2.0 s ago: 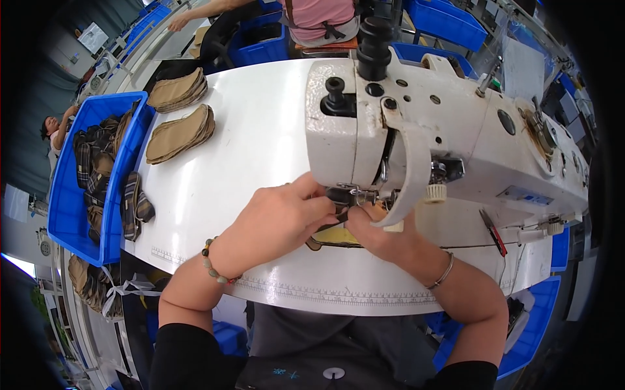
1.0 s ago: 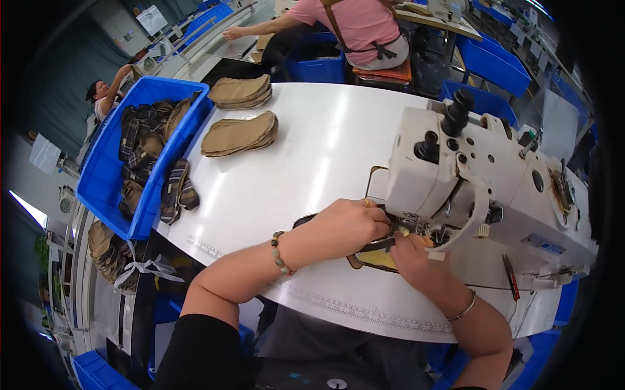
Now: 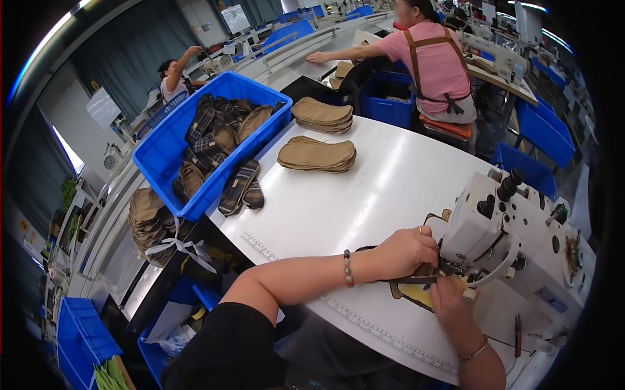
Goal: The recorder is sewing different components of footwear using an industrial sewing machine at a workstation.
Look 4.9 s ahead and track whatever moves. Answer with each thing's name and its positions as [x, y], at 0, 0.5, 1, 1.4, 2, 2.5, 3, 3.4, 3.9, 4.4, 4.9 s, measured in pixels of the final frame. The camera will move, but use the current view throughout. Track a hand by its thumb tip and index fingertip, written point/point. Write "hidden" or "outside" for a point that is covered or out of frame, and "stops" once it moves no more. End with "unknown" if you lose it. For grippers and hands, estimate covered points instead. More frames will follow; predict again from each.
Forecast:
plaid zippered fabric piece with tan lining: [405, 274] [403, 278] [383, 264] [383, 266] [387, 263] [386, 286] [382, 290] [380, 296] [384, 301] stops
left hand: [426, 264]/[432, 264] [419, 278]/[424, 275] [413, 276]/[425, 272] [407, 281]/[420, 275] [410, 279]/[422, 274] [414, 272]/[424, 269] [413, 274]/[422, 271] [414, 275]/[422, 269] [414, 276]/[421, 272] [419, 278]/[420, 273] [403, 283]/[423, 275]
right hand: [436, 288]/[439, 288] [431, 284]/[436, 285] [415, 305]/[416, 291] [416, 306]/[417, 291] [417, 305]/[417, 288] [426, 299]/[423, 287] [421, 303]/[421, 291] [423, 300]/[422, 288] [417, 305]/[417, 288] [407, 314]/[414, 300] [401, 319]/[409, 316]

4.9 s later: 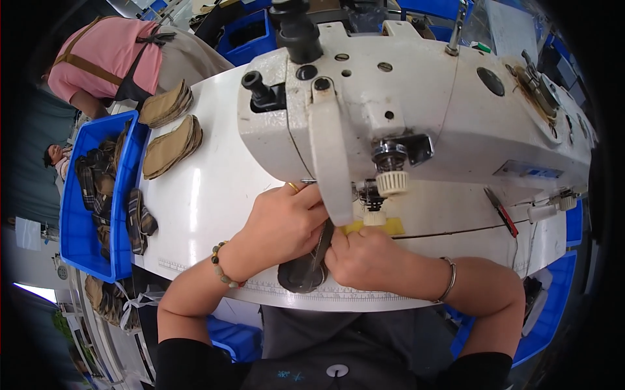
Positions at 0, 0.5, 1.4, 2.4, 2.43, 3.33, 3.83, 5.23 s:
plaid zippered fabric piece with tan lining: [309, 255] [324, 250] [314, 232] [315, 217] [315, 217] [315, 211] [317, 212] [320, 202]
left hand: [316, 224]/[333, 204] [322, 220]/[334, 201] [317, 228]/[323, 215] [320, 247]/[331, 224] [320, 248]/[330, 228] [310, 239]/[322, 225] [324, 256]/[332, 238] [330, 220]/[335, 211]
right hand: [342, 260]/[347, 254] [353, 250]/[358, 248] [339, 264]/[348, 259] [347, 245]/[349, 239] [346, 252]/[349, 246] [342, 263]/[344, 255] [347, 277]/[354, 271] [354, 252]/[351, 234]

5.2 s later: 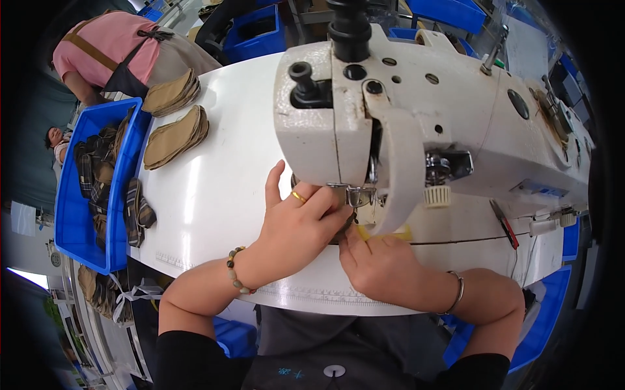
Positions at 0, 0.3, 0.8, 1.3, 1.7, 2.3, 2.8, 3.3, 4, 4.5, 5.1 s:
plaid zippered fabric piece with tan lining: [327, 203] [333, 228] [338, 213] [306, 186] [324, 208] [331, 214] [328, 212] [287, 177] [282, 174] [278, 169] [284, 158]
left hand: [337, 222]/[342, 213] [332, 228]/[341, 216] [335, 213]/[342, 207] [320, 222]/[334, 212] [323, 215]/[329, 206] [324, 227]/[340, 218] [325, 225]/[341, 212] [334, 211]/[340, 197] [328, 206]/[341, 198] [332, 210]/[336, 201] [321, 214]/[333, 197]
right hand: [359, 255]/[357, 237] [357, 262]/[352, 246] [362, 245]/[353, 227] [364, 243]/[351, 223] [354, 244]/[347, 224] [355, 252]/[351, 239] [353, 244]/[350, 230] [353, 239]/[348, 221] [356, 232]/[347, 216] [359, 231]/[350, 214] [369, 211]/[366, 205]

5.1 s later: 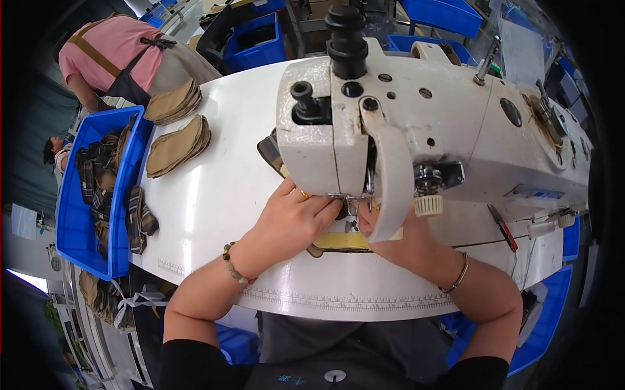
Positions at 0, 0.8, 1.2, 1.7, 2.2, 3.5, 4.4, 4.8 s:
plaid zippered fabric piece with tan lining: [285, 168] [285, 171] [282, 174] [281, 185] [276, 183] [301, 241] hidden hidden
left hand: [321, 222]/[333, 206] [324, 216]/[338, 203] [329, 221]/[339, 207] [326, 225]/[335, 211] [323, 221]/[337, 209] [333, 285]/[345, 277] [223, 197]/[221, 188] [192, 139]/[190, 141]
right hand: [369, 218]/[365, 213] [366, 211]/[366, 207] [365, 235]/[356, 222] [366, 248]/[364, 245] [366, 245]/[368, 245] [343, 256]/[343, 253] [504, 300]/[514, 289] [367, 264]/[358, 259]

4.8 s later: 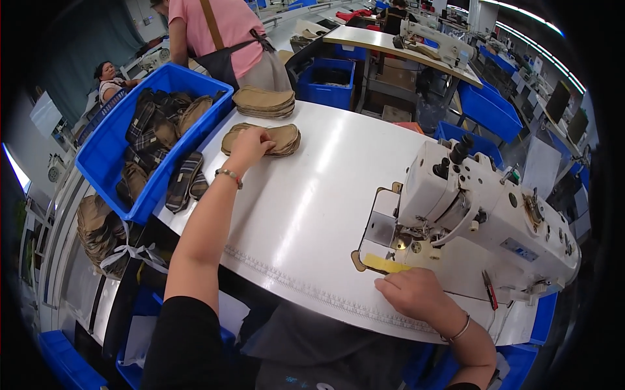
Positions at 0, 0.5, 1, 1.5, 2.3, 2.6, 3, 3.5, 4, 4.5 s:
plaid zippered fabric piece with label: [190, 181] [190, 181] [190, 181] [194, 183] [309, 258] [339, 270] [338, 316] [350, 305] [340, 312] [341, 296]
tan oval fabric panel: hidden [264, 136] [322, 235] [339, 250] [342, 245] stops
left hand: [269, 139]/[265, 140] [271, 139]/[265, 138] [332, 242]/[324, 237] [202, 186]/[188, 196] [259, 244]/[254, 257] [281, 264]/[273, 266] [331, 285]/[335, 302] [364, 282]/[355, 288] [340, 314]/[336, 309] [341, 291]/[333, 277]
right hand: [387, 288]/[383, 282] [378, 284]/[371, 280] [361, 295]/[359, 272] [360, 301]/[364, 271] [372, 297]/[361, 272] [374, 281]/[369, 279] [356, 315]/[345, 307] [355, 319]/[348, 310] [352, 316]/[351, 317] [352, 308]/[362, 300]

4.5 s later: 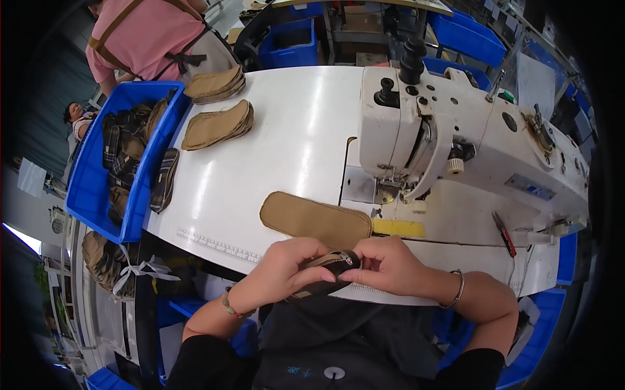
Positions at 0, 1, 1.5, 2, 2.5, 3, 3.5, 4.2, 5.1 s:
plaid zippered fabric piece with label: [324, 274] [324, 287] [322, 286] [325, 283] [335, 281] [320, 288] [317, 215] [313, 212] [317, 222]
tan oval fabric panel: [315, 220] [315, 220] [315, 220] [315, 220] [315, 220] [315, 220] [315, 220] [290, 184] [295, 188]
tan oval fabric panel: hidden [221, 171] [210, 111] [219, 122] stops
left hand: [327, 267]/[317, 252] [189, 165]/[189, 166] [174, 113]/[182, 113] [302, 200]/[303, 205] [339, 241]/[337, 254] [316, 267]/[317, 266] [360, 206]/[360, 199] [362, 197]/[359, 195] [357, 207]/[355, 203]
right hand: [343, 283]/[356, 271] [349, 272]/[358, 255] [352, 271]/[362, 255] [349, 273]/[360, 255] [355, 280]/[364, 277] [340, 302]/[360, 289] [363, 246]/[367, 228] [372, 234]/[368, 224] [377, 247]/[370, 231]

